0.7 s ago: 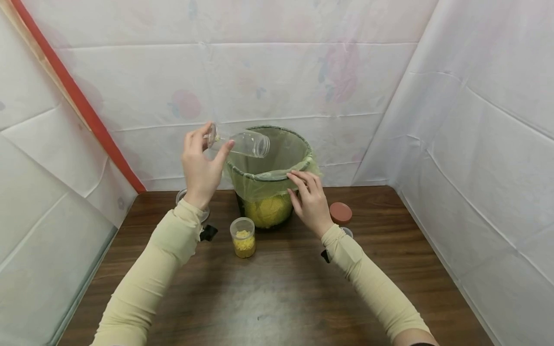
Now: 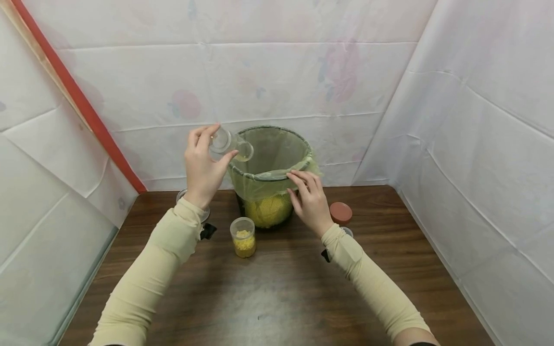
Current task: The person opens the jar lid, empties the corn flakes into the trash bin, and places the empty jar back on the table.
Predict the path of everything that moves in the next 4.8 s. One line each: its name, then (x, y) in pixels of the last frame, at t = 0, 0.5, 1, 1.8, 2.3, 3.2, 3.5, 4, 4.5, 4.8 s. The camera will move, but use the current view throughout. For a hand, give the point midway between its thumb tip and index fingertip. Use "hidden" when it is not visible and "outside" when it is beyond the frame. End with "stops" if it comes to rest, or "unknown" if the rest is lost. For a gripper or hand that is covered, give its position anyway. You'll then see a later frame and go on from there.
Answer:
slim clear empty jar: (232, 145) (234, 145) (234, 147) (232, 152) (233, 153) (223, 156) (220, 160) (217, 164) (213, 172) (214, 176)
left hand: (219, 137) (217, 137) (214, 138) (211, 151) (208, 159) (205, 168) (204, 165) (204, 173) (206, 184) (207, 186)
right hand: (281, 182) (281, 183) (281, 183) (282, 183) (283, 182) (285, 188) (288, 191) (294, 199) (298, 207) (300, 211)

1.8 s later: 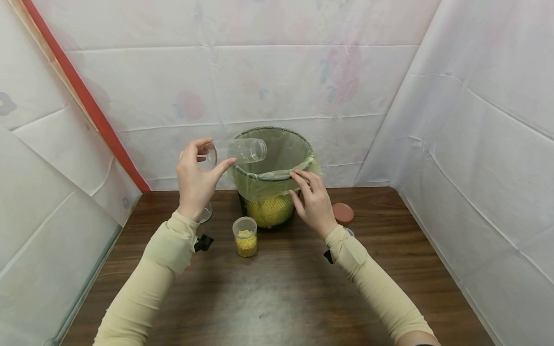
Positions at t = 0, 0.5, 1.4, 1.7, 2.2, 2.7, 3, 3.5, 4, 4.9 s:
slim clear empty jar: (235, 152) (236, 153) (227, 155) (224, 160) (221, 163) (217, 171) (218, 175) (219, 182) (208, 193) (201, 207)
left hand: (215, 150) (212, 159) (209, 167) (209, 165) (209, 172) (210, 183) (210, 185) (214, 191) (208, 196) (200, 210)
right hand: (284, 183) (285, 182) (288, 187) (291, 191) (296, 198) (300, 207) (302, 210) (303, 221) (301, 233) (306, 244)

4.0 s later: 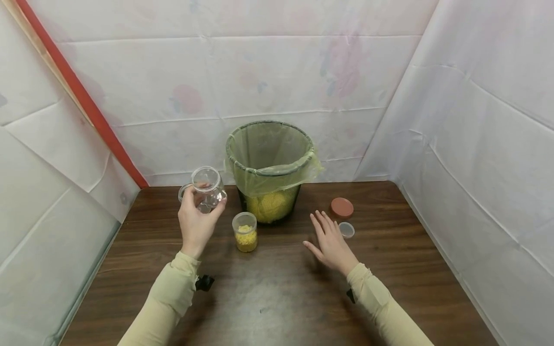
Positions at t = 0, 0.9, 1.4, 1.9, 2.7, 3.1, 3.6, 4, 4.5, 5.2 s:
slim clear empty jar: (207, 189) (200, 203) (198, 207) (197, 213) (193, 216) (191, 218) stops
left hand: (207, 192) (199, 207) (195, 214) (192, 217) (186, 223) (183, 224) stops
right hand: (301, 229) (306, 239) (317, 242) (324, 246) (331, 248) (334, 249) (340, 248) stops

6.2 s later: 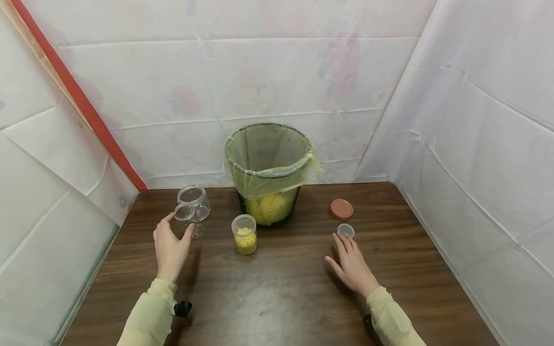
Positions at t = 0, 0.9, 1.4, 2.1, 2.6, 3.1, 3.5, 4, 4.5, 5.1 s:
clear jar of corn flakes: (245, 237) (245, 237) (245, 237) (245, 237) (245, 238) (245, 239) (251, 235) (262, 237) (272, 243) (276, 246)
translucent screw lid of the corn flake jar: (244, 224) (244, 224) (244, 224) (244, 224) (244, 224) (244, 226) (251, 221) (265, 224) (276, 231) (284, 236)
left hand: (173, 221) (187, 226) (188, 229) (188, 231) unknown
right hand: (323, 247) (275, 241) (253, 239) (242, 231) (236, 228) (236, 228) (243, 225) (256, 227) (266, 233) (274, 238)

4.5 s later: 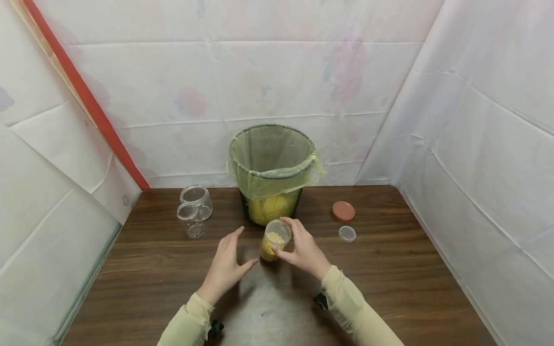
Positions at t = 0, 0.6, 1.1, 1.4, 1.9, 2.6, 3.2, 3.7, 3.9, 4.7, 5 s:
clear jar of corn flakes: (274, 243) (279, 247) (279, 251) (280, 254) (282, 257) (280, 254) (281, 254) (282, 253) (283, 253) (283, 258) (281, 258)
translucent screw lid of the corn flake jar: (278, 232) (286, 236) (291, 241) (292, 243) (295, 247) (297, 243) (301, 245) (304, 244) (304, 245) (306, 249) (303, 250)
left hand: (242, 245) (257, 250) (263, 255) (266, 258) (269, 261) (265, 259) (265, 255) (266, 256) (266, 256) (269, 262) (269, 263)
right hand: (269, 234) (277, 238) (282, 243) (283, 246) (286, 248) (286, 238) (287, 241) (290, 241) (292, 241) (292, 246) (290, 247)

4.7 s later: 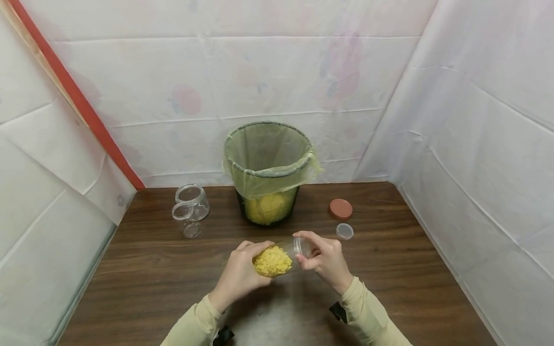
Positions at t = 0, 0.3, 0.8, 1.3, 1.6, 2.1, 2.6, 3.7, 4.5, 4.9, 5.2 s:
right hand: (289, 246) (286, 247) (286, 242) (288, 234) (287, 237) (285, 241) (287, 246) (286, 233) (286, 246) (290, 252) (292, 240)

